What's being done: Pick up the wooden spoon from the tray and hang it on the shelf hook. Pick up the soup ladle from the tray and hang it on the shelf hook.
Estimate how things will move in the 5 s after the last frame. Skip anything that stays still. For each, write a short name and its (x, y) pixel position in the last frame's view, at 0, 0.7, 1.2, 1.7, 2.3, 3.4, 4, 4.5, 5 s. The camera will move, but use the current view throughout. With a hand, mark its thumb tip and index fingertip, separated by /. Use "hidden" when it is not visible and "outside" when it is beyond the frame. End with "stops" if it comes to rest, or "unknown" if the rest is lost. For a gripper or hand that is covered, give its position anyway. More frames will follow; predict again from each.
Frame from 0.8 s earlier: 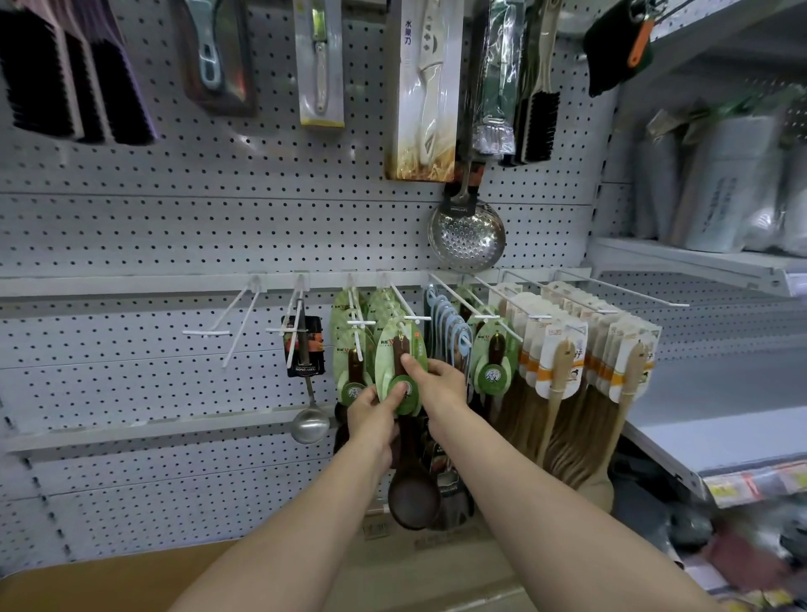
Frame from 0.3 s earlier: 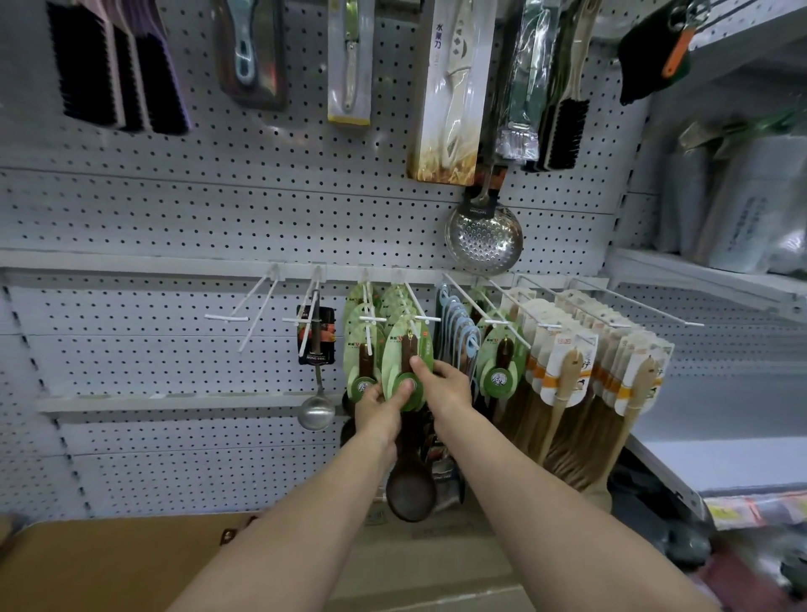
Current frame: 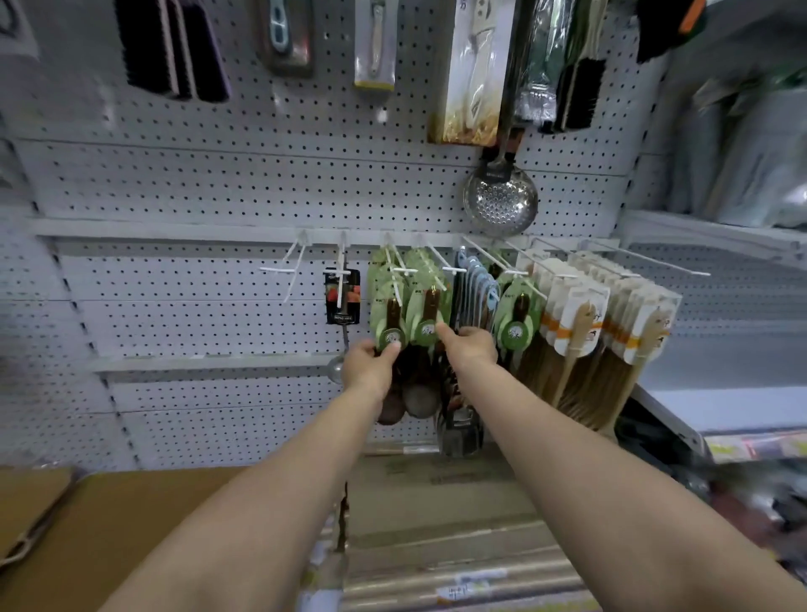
steel soup ladle with black card: hidden (274, 524) (274, 524) (274, 524) (282, 528) (226, 558) (229, 508) (315, 453) (351, 409)
steel soup ladle with black card: hidden (261, 529) (261, 529) (261, 529) (263, 526) (186, 574) (112, 535) (177, 480) (269, 425)
left hand: (396, 341)/(378, 344) (192, 349)/(174, 309) (185, 388)/(172, 370) (231, 482)/(217, 487) (261, 497)/(266, 504) (190, 545)/(191, 550) (127, 478)/(137, 486) (204, 421)/(198, 428) (278, 382)/(276, 378)
right hand: (439, 318)/(461, 328) (221, 355)/(261, 316) (216, 391)/(253, 372) (269, 478)/(279, 489) (274, 503)/(286, 508) (210, 538)/(218, 537) (228, 459)/(226, 468) (316, 405)/(310, 417) (342, 371)/(346, 383)

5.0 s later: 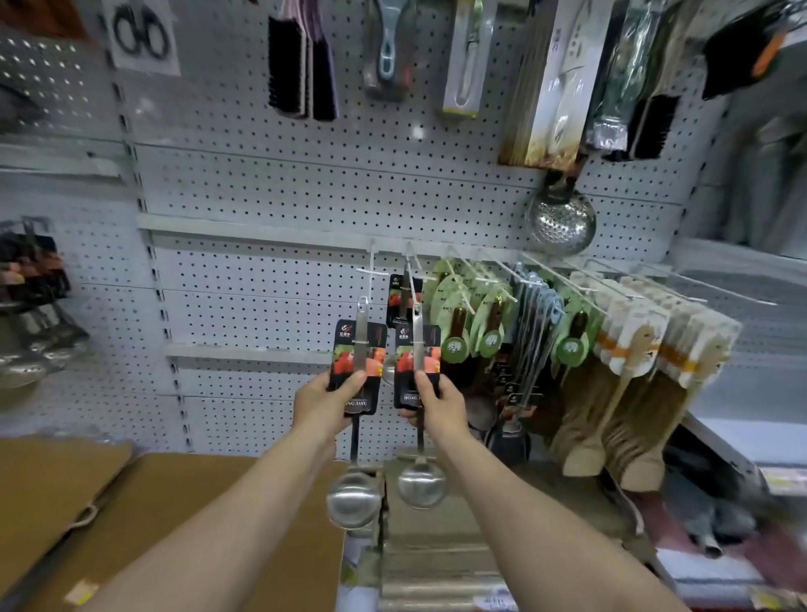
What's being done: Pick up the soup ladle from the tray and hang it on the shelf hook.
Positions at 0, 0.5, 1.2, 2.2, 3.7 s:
steel soup ladle with black card: (420, 406) (410, 369) (404, 337) (413, 316) (413, 316)
steel soup ladle with black card: (357, 413) (375, 402) (383, 398) (415, 395) (411, 358)
left hand: (364, 374)/(360, 370) (379, 372)/(377, 367) (387, 368)/(384, 365) (417, 367)/(420, 360) (410, 351)/(384, 339)
right hand: (415, 370)/(414, 382) (411, 338)/(417, 346) (400, 327)/(410, 352) (415, 333)/(413, 339) (429, 329)/(439, 330)

